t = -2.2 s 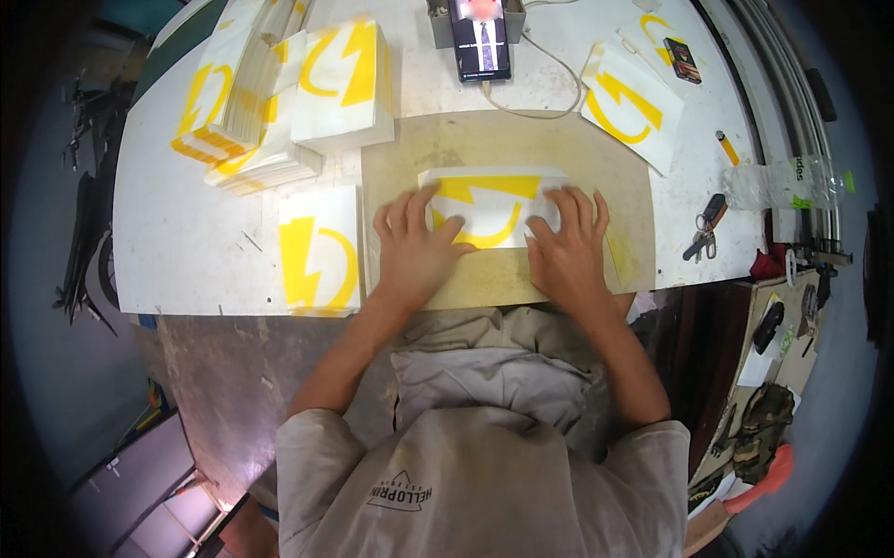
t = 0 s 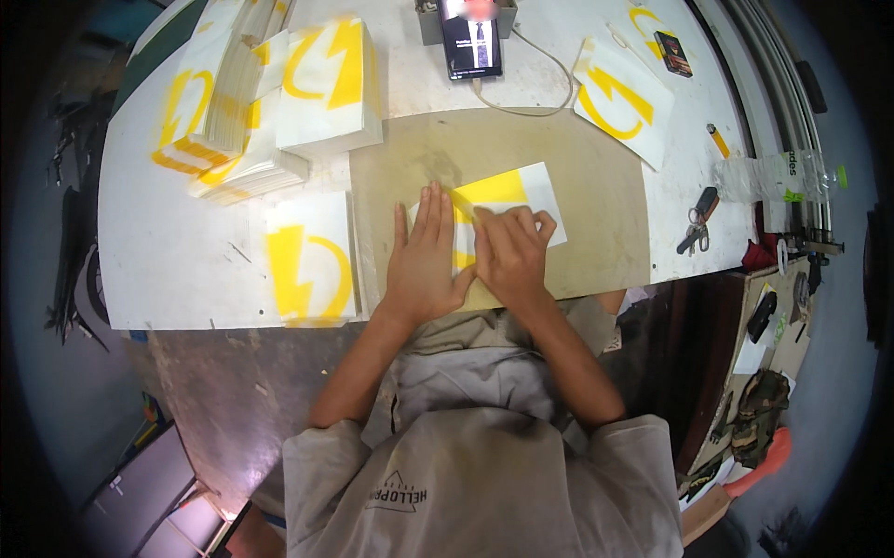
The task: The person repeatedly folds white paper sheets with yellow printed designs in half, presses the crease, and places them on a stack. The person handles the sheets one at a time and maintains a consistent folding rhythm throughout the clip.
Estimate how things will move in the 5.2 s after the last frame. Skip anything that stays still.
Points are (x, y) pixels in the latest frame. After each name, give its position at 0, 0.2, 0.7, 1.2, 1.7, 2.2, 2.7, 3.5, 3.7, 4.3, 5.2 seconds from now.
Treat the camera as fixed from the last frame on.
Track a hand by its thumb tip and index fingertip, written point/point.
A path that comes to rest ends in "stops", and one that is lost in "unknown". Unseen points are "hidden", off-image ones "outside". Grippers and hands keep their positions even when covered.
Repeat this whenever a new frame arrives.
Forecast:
white paper sheet with yellow print: (486, 212) (484, 218) (464, 192) (470, 198) (495, 238) (489, 232) (477, 215) (477, 228) (485, 237) (453, 226) (313, 267)
translucent yellow creasing tool: (467, 208) (549, 159) (471, 222) (516, 272) (502, 304) (495, 299) (554, 281) (593, 223) (593, 221) (588, 222) (609, 233)
left hand: (482, 265)/(443, 194) (484, 263)/(449, 198) (448, 206)/(441, 174) (472, 229)/(456, 176) (487, 274)/(500, 234) (491, 278)/(497, 229) (487, 271)/(480, 213) (503, 293)/(503, 267) (495, 287)/(493, 273) (439, 281)/(430, 275) (342, 304)/(293, 278)
right hand: (488, 233)/(483, 213) (560, 180)/(567, 162) (519, 226)/(505, 212) (537, 307)/(523, 287) (538, 316)/(521, 297) (522, 290)/(511, 268) (567, 290)/(571, 270) (605, 243)/(615, 226) (605, 241)/(614, 225) (606, 238)/(615, 222) (607, 199)/(621, 179)

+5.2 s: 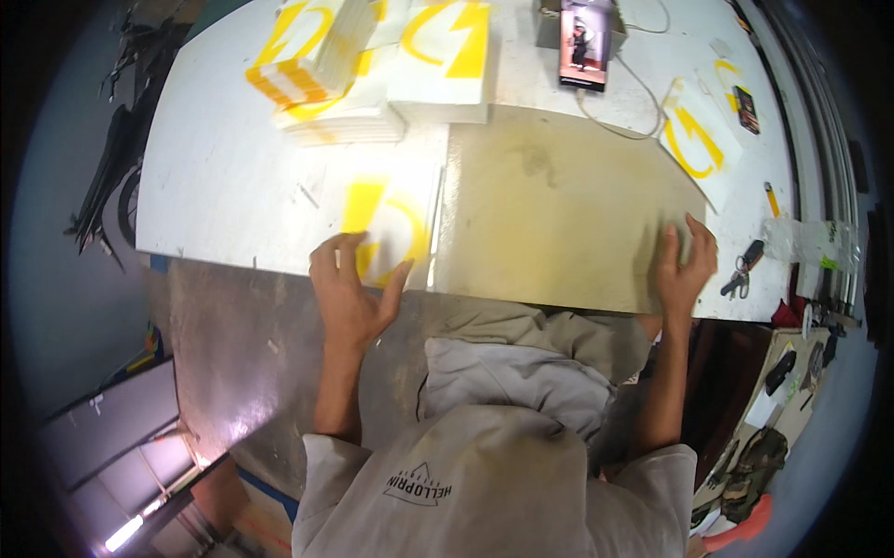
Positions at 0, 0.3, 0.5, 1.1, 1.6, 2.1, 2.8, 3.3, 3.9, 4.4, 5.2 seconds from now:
white paper sheet with yellow print: (700, 142) (700, 142) (698, 139) (643, 183) (561, 254) (562, 277) (560, 253) (566, 223) (565, 210) (566, 221) (571, 226)
left hand: (405, 271)/(364, 232) (425, 246)/(346, 194) (416, 246)/(339, 199) (487, 263)/(442, 204) (485, 231)/(507, 235) (485, 240)/(500, 236) (498, 235)/(500, 248) (528, 241)/(524, 193) (522, 238)/(502, 166) (523, 255)/(489, 172) (518, 265)/(523, 230)
right hand: (671, 229)/(686, 213) (681, 187)/(701, 163) (690, 183)/(700, 162) (650, 252)/(653, 234) (609, 263)/(611, 249) (631, 282)/(631, 281) (608, 239)/(586, 241) (597, 260)/(604, 224) (596, 242)/(614, 204) (585, 255)/(614, 219) (569, 295)/(571, 272)

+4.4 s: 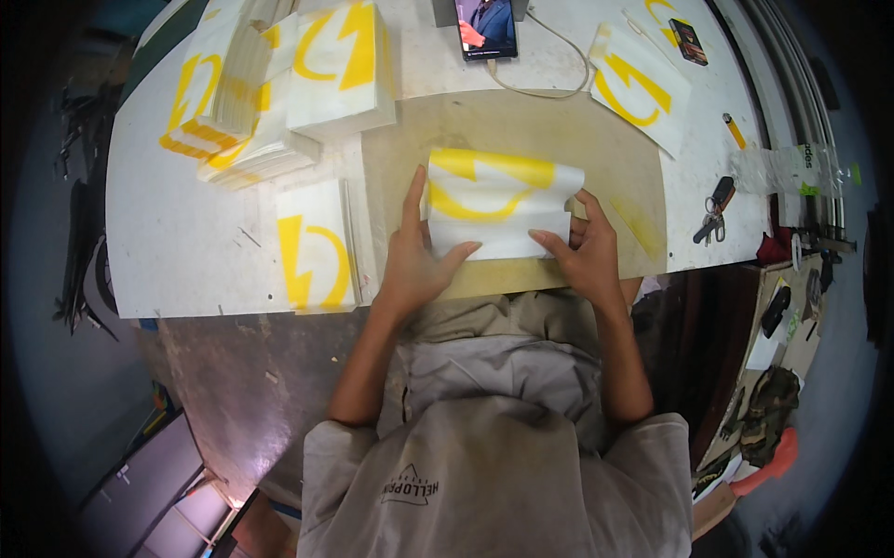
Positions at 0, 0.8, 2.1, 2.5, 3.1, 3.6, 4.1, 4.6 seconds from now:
left hand: (468, 247)/(416, 170) (464, 258)/(454, 225) (505, 300)/(517, 255) (526, 317)/(522, 273) (481, 275)/(483, 252) (481, 271)/(481, 239) (481, 275)/(479, 205) (481, 283)/(462, 159)
right hand: (535, 233)/(562, 188) (526, 277)/(522, 254) (516, 302)/(528, 267) (464, 230)/(469, 184) (466, 213)/(469, 168) (530, 261)/(529, 234) (534, 274)/(533, 222) (530, 260)/(538, 165)

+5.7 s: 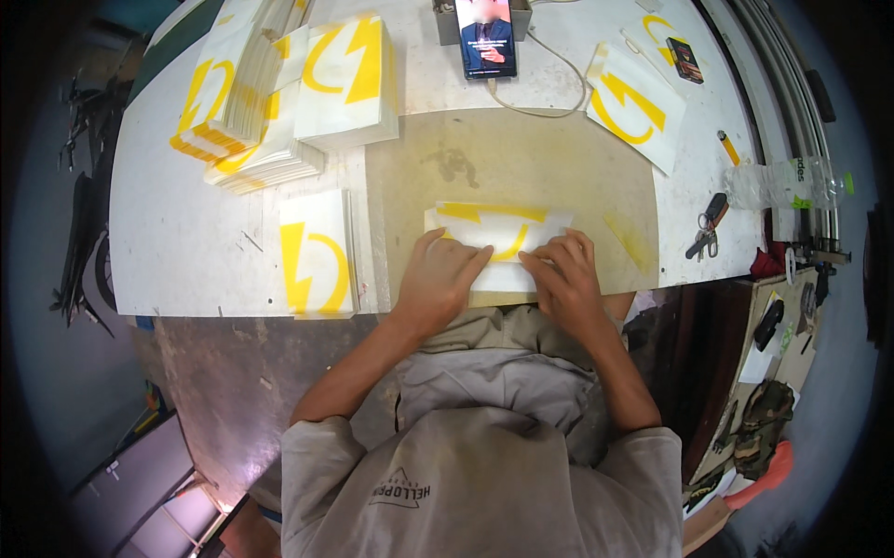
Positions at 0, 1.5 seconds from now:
left hand: (470, 269)/(484, 248) (448, 291)/(455, 268)
right hand: (536, 274)/(527, 254) (533, 290)/(534, 273)

